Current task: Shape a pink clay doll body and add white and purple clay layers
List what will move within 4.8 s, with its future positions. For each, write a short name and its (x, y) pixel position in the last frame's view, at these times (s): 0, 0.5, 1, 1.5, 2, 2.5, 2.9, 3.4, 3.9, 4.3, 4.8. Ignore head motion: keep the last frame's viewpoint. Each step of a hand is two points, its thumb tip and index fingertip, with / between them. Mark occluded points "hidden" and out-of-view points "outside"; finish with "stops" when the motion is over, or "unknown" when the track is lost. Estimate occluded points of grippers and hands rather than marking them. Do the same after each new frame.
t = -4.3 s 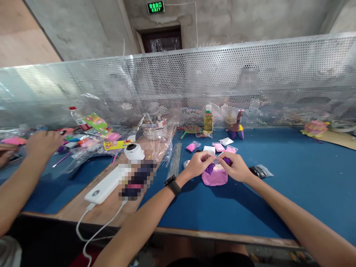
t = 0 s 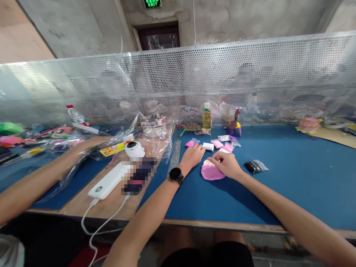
purple clay piece: hidden hidden hidden hidden hidden hidden (224, 156) (224, 155) (223, 152) (223, 149) (218, 150)
left hand: (203, 152)/(203, 153) (203, 153)/(203, 151) (202, 154)/(203, 150) (202, 155)/(202, 150) (201, 157)/(200, 145) (200, 155)/(199, 149) (205, 154)/(204, 157) (209, 157)/(208, 159) (212, 155)/(214, 157) (212, 156)/(209, 158) (213, 156)/(210, 159)
right hand: (210, 157)/(213, 163) (180, 186)/(181, 172) (175, 183)/(177, 171) (222, 153)/(219, 151) (222, 150)/(220, 147) (223, 147)/(224, 160) (219, 155)/(216, 151) (218, 155)/(218, 155) (223, 147)/(220, 148) (221, 148)/(219, 147) (218, 152)/(216, 148)

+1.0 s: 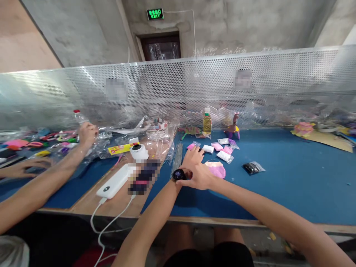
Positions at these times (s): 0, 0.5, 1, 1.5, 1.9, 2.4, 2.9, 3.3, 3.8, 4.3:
purple clay piece: hidden hidden hidden hidden (224, 158) (223, 158) (223, 154) (223, 151) (218, 152) (219, 153)
left hand: (203, 157)/(203, 153) (203, 158)/(203, 152) (202, 159)/(201, 148) (200, 157)/(200, 152) (205, 156)/(205, 159) (209, 159)/(208, 161) (212, 157)/(214, 159) (212, 158)/(209, 160) stops
right hand: (178, 183)/(180, 171) (222, 156)/(219, 153) (221, 152)/(220, 150) (223, 150)/(224, 161) (219, 157)/(216, 154) (218, 157)/(218, 157) (222, 150)/(219, 150) (221, 151)/(218, 149) (218, 154)/(216, 150) (217, 156)/(216, 151)

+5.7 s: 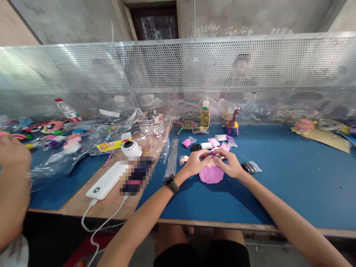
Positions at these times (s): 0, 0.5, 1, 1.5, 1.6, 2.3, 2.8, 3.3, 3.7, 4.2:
left hand: (213, 156)/(214, 153) (151, 164)/(144, 166) (154, 163)/(142, 158) (153, 162)/(142, 158) (153, 162)/(143, 160) (153, 162)/(142, 156) (152, 165)/(145, 160) (152, 166)/(143, 160) (153, 167)/(145, 162) (159, 156)/(150, 156)

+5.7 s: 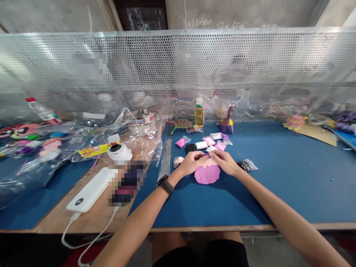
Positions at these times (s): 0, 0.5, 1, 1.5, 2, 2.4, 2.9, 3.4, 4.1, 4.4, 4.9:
left hand: (209, 157)/(206, 161) (207, 155)/(204, 162) (210, 156)/(208, 161) (209, 154)/(206, 161) (207, 153)/(202, 162) (209, 158)/(207, 160) (209, 157)/(207, 159) (208, 156)/(206, 159) (207, 153)/(207, 157) (207, 152)/(207, 154) (206, 150)/(206, 154)
right hand: (210, 154)/(209, 158) (209, 155)/(210, 161) (213, 152)/(212, 161) (212, 155)/(216, 163) (212, 154)/(216, 161) (212, 155)/(218, 163) (210, 157)/(213, 162) (212, 155)/(216, 163) (210, 155)/(212, 161) (209, 155)/(209, 158) (209, 155)/(209, 159)

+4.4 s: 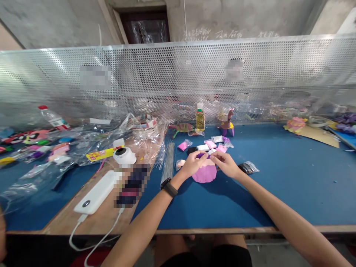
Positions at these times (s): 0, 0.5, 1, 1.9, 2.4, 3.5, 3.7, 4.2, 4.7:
left hand: (209, 154)/(209, 157) (207, 152)/(207, 157) (207, 153)/(207, 158) (207, 154)/(207, 157) (208, 160)/(207, 158) (207, 157)/(204, 152) (206, 156)/(204, 156) (205, 154)/(205, 157) (203, 153)/(201, 160)

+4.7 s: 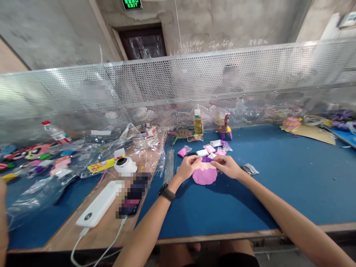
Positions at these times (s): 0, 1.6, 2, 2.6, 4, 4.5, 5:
left hand: (202, 158)/(201, 165) (203, 160)/(199, 166) (203, 159)/(202, 165) (204, 159)/(205, 161) (209, 162)/(207, 165) (204, 162)/(205, 164) (209, 165)/(209, 163)

